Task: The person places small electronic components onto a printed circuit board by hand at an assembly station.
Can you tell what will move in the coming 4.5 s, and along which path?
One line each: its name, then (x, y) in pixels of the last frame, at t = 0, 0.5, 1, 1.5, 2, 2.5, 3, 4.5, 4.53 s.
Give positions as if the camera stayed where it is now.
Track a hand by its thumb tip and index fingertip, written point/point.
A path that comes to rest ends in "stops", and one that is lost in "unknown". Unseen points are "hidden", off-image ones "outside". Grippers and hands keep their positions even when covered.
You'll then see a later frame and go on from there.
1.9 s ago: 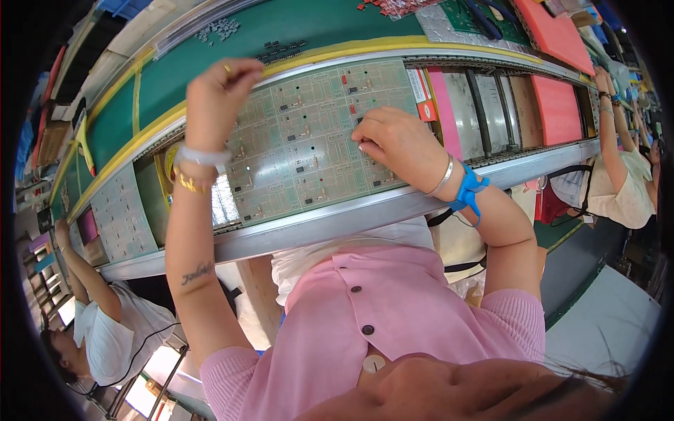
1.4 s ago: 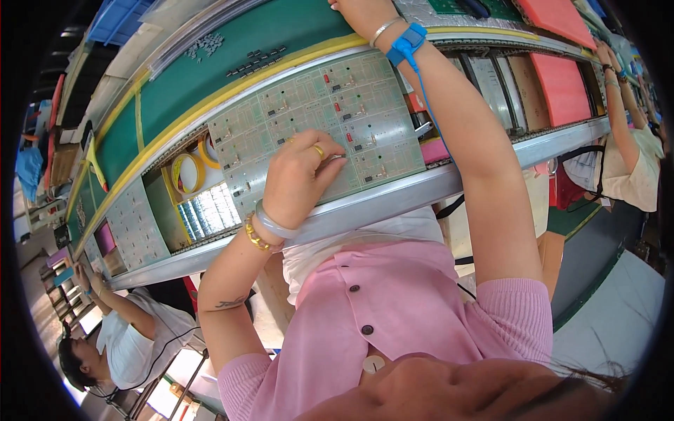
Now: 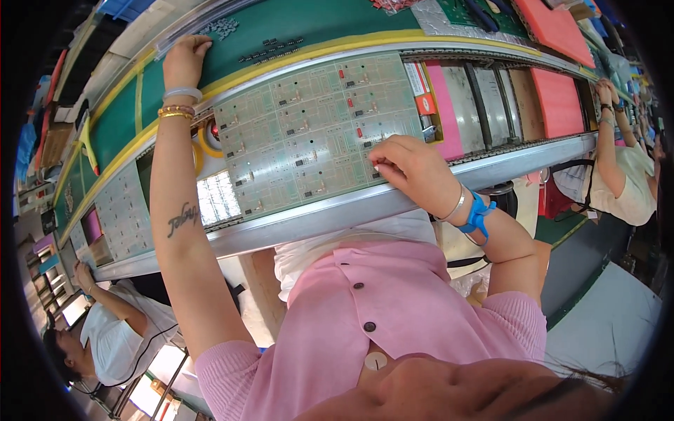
small red capacitor: hidden hidden hidden hidden hidden (363, 4) (311, 155) (306, 182) (307, 182)
tiny grey component: (210, 41) (250, 65) (319, 148) (357, 182) (364, 182) hidden hidden hidden hidden
tiny grey component: hidden hidden hidden hidden hidden hidden (234, 30) (281, 145) (280, 152)
left hand: (210, 42)/(208, 39) (245, 71)/(246, 62) (309, 156)/(317, 146) (351, 188)/(353, 180) (359, 188)/(360, 181) (332, 167)/(328, 157) (235, 31)/(228, 33) (273, 154)/(278, 143) (272, 162)/(277, 150)
right hand: (382, 167)/(377, 158) (379, 172)/(375, 162) (376, 171)/(368, 160) outside (372, 8)/(372, 5) (365, 8)/(365, 4) (325, 156)/(315, 146) (320, 181)/(314, 176) (321, 180)/(313, 175)

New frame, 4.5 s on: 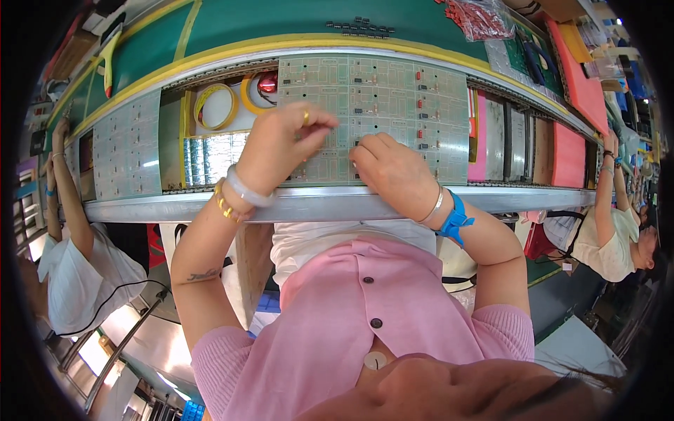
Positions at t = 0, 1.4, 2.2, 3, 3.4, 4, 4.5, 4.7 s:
small red capacitor: hidden hidden hidden (443, 43) (432, 66) (369, 127) (354, 134) (355, 130)
tiny grey component: (335, 126) (280, 172) (331, 183) (342, 179) hidden hidden hidden hidden
tiny grey component: hidden hidden hidden hidden hidden hidden outside (324, 44)
left hand: (324, 133)/(332, 123) (277, 179)/(275, 168) (322, 188)/(323, 176) (336, 187)/(339, 177) (316, 118)/(316, 106) outside outside (315, 50)/(321, 41)
right hand: (362, 166)/(357, 159) (369, 171)/(363, 162) (444, 17)/(449, 15) (437, 45)/(441, 42) (422, 73)/(420, 59) (373, 135)/(369, 125) (360, 140)/(356, 129) (359, 138)/(356, 127)

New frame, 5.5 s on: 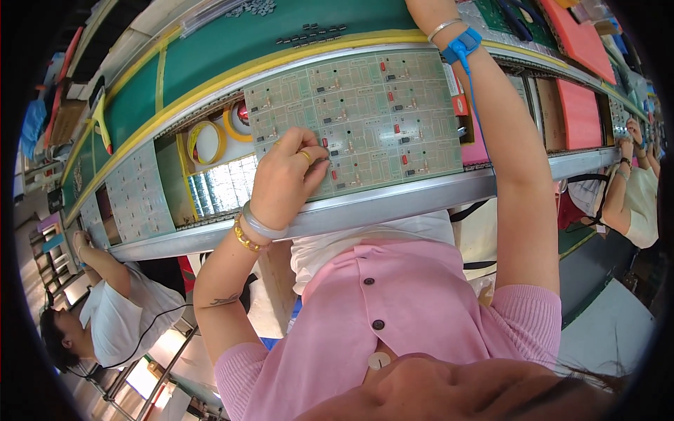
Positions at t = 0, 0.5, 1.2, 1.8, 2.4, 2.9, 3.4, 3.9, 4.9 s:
small red capacitor: hidden (378, 13) (330, 115) (321, 109) stops
small red capacitor: hidden hidden hidden hidden hidden hidden (380, 0) (363, 65) (323, 80)
tiny grey component: hidden hidden (271, 4) (299, 114) (303, 130) (319, 125) (321, 124) hidden hidden
left hand: (326, 166)/(325, 157) (321, 161)/(320, 149) (265, 9)/(258, 6) (291, 120)/(295, 109) (296, 137)/(298, 126) (316, 133)/(315, 124) (315, 130)/(314, 120) (281, 58)/(281, 51) (279, 71)/(282, 64)
right hand: outside (388, 19)/(386, 15) (342, 119)/(338, 112) (334, 113)/(330, 104) outside outside (386, 5)/(385, 0) (370, 69)/(360, 57) (330, 82)/(327, 74)

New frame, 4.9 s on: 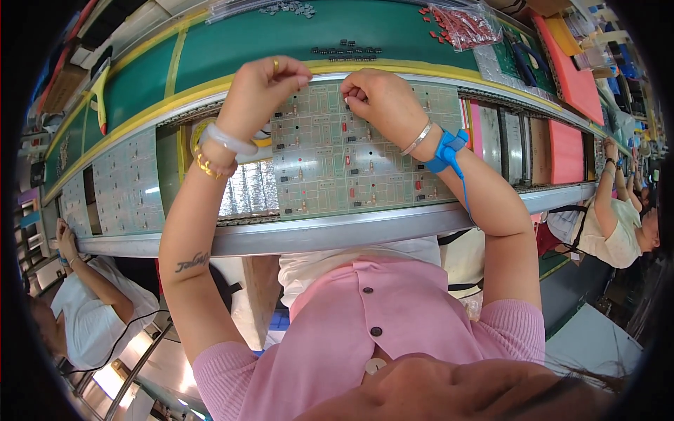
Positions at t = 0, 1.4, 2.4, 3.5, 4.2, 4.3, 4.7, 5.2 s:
small red capacitor: (344, 97) (401, 95) stops
small red capacitor: hidden (423, 55) (427, 89) (431, 86) (341, 96) (339, 96) (336, 94) (331, 96)
tiny grey component: (311, 79) (333, 109) hidden hidden hidden hidden hidden hidden
tiny grey component: hidden hidden hidden (329, 23) (315, 44) (308, 63) (300, 77) (302, 109)
left hand: (304, 80)/(307, 73) (329, 116)/(329, 106) (340, 109)/(331, 105) (332, 31)/(326, 25) (306, 45)/(304, 39) (300, 67)/(300, 59) (292, 80)/(295, 75) (297, 114)/(303, 105)
right hand: (350, 100)/(348, 92) (420, 57)/(420, 52) (424, 94)/(419, 81) (426, 92)/(422, 80) (345, 102)/(341, 92) (345, 102)/(341, 92) (342, 100)/(342, 94) (361, 60)/(362, 54)

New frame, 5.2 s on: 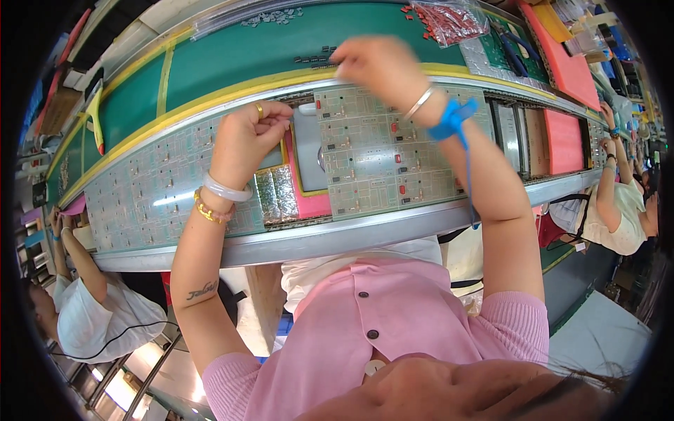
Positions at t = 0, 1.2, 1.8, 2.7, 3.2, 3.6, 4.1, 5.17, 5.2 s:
small red capacitor: hidden (404, 24) (344, 131) (322, 137) stops
small red capacitor: hidden hidden hidden hidden hidden (406, 27) (396, 41) (337, 166) (338, 166)
tiny grey component: (291, 118) (318, 117) hidden hidden hidden hidden hidden hidden hidden
tiny grey component: hidden hidden (279, 19) (290, 92) (319, 154) (321, 150) (320, 150) hidden hidden
left hand: (286, 124)/(292, 114) (310, 120)/(310, 110) (275, 21)/(269, 17) (281, 99)/(285, 89) (315, 162)/(314, 151) (316, 158)/(316, 147) (314, 158)/(315, 148) (252, 34)/(248, 33) (254, 37)/(251, 35)
right hand: (346, 64)/(347, 58) (398, 31)/(404, 32) (352, 137)/(345, 125) (336, 138)/(335, 132) (406, 25)/(411, 24) (412, 27)/(409, 27) (397, 44)/(399, 42) (348, 170)/(339, 158) (349, 169)/(340, 157)

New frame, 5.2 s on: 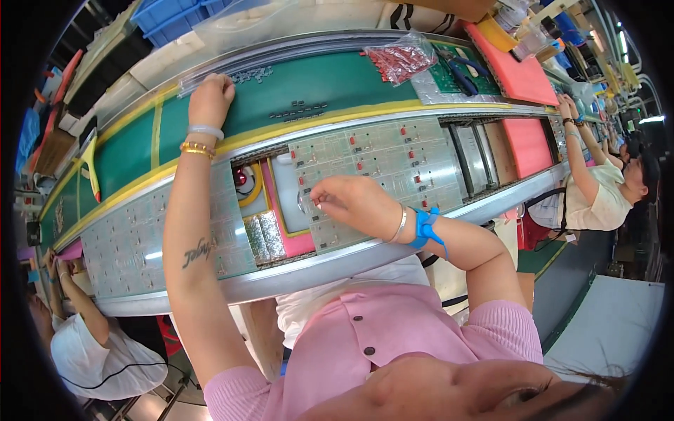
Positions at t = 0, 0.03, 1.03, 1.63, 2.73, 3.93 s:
small red capacitor: hidden hidden hidden hidden (368, 80) (325, 230)
tiny grey component: hidden hidden (263, 154) (299, 221) hidden hidden
left hand: (234, 86)/(230, 85) (235, 89)/(233, 87) (256, 160)/(260, 151) (296, 226)/(295, 218) unknown
right hand: (327, 205)/(318, 195) (327, 204)/(319, 194) (325, 205)/(320, 198) (388, 74)/(391, 71) (370, 83)/(373, 79) (331, 233)/(328, 226)

